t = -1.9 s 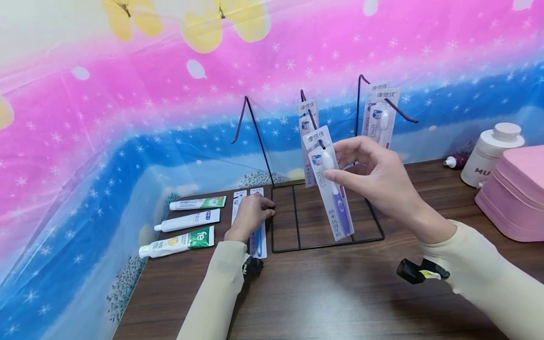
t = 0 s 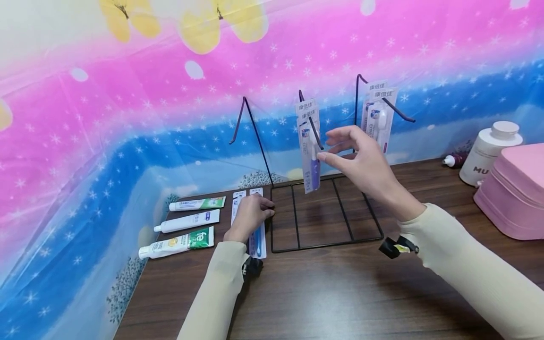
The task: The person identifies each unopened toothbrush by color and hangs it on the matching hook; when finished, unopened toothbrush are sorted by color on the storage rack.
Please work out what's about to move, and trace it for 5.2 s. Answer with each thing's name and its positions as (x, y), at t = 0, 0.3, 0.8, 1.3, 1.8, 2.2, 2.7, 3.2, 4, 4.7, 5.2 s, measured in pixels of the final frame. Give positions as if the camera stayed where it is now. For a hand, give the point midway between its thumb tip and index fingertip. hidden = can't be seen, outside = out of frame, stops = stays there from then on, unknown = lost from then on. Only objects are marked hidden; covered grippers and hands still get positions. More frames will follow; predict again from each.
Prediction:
left hand: (269, 207) (269, 206) (270, 207) (270, 207) (269, 207) (269, 206) (269, 205) (253, 193) (256, 198) stops
right hand: (316, 145) (327, 163) (346, 190) (357, 205) (361, 210) stops

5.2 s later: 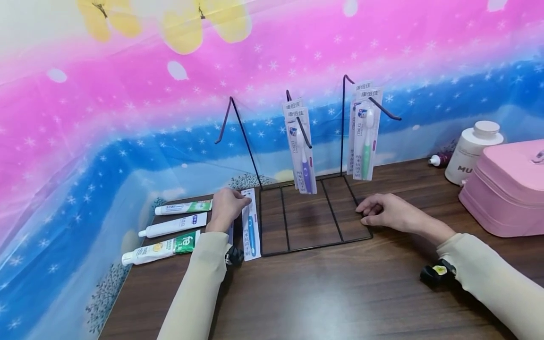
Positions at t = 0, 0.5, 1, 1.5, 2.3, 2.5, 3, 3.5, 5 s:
packaged blue toothbrush: (250, 224) (249, 224) (241, 212) (247, 187) (247, 170) (247, 172) (241, 173) (239, 171) (237, 151)
left hand: (245, 201) (242, 202) (237, 189) (241, 163) (235, 154) (234, 155) (228, 156) (225, 155) (227, 137)

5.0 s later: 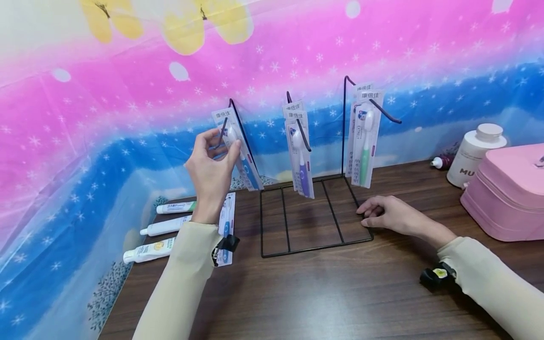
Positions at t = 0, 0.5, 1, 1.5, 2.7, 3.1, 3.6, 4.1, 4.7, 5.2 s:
packaged blue toothbrush: (226, 229) (226, 229) (226, 229) (226, 229) (228, 228) (229, 227) (224, 220) (223, 215) (230, 196) (240, 196)
left hand: (228, 138) (227, 151) (218, 171) (219, 181) (228, 199) (227, 201) (227, 200) (222, 189) (216, 166) (229, 164)

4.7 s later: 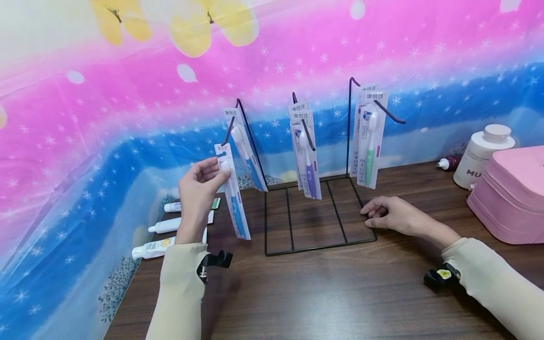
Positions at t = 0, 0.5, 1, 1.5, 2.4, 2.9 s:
packaged blue toothbrush: (234, 193) (242, 188) (244, 185) (240, 181) (237, 175) (240, 167)
left hand: (222, 165) (234, 163) (235, 161) (229, 157) (224, 151) (227, 145)

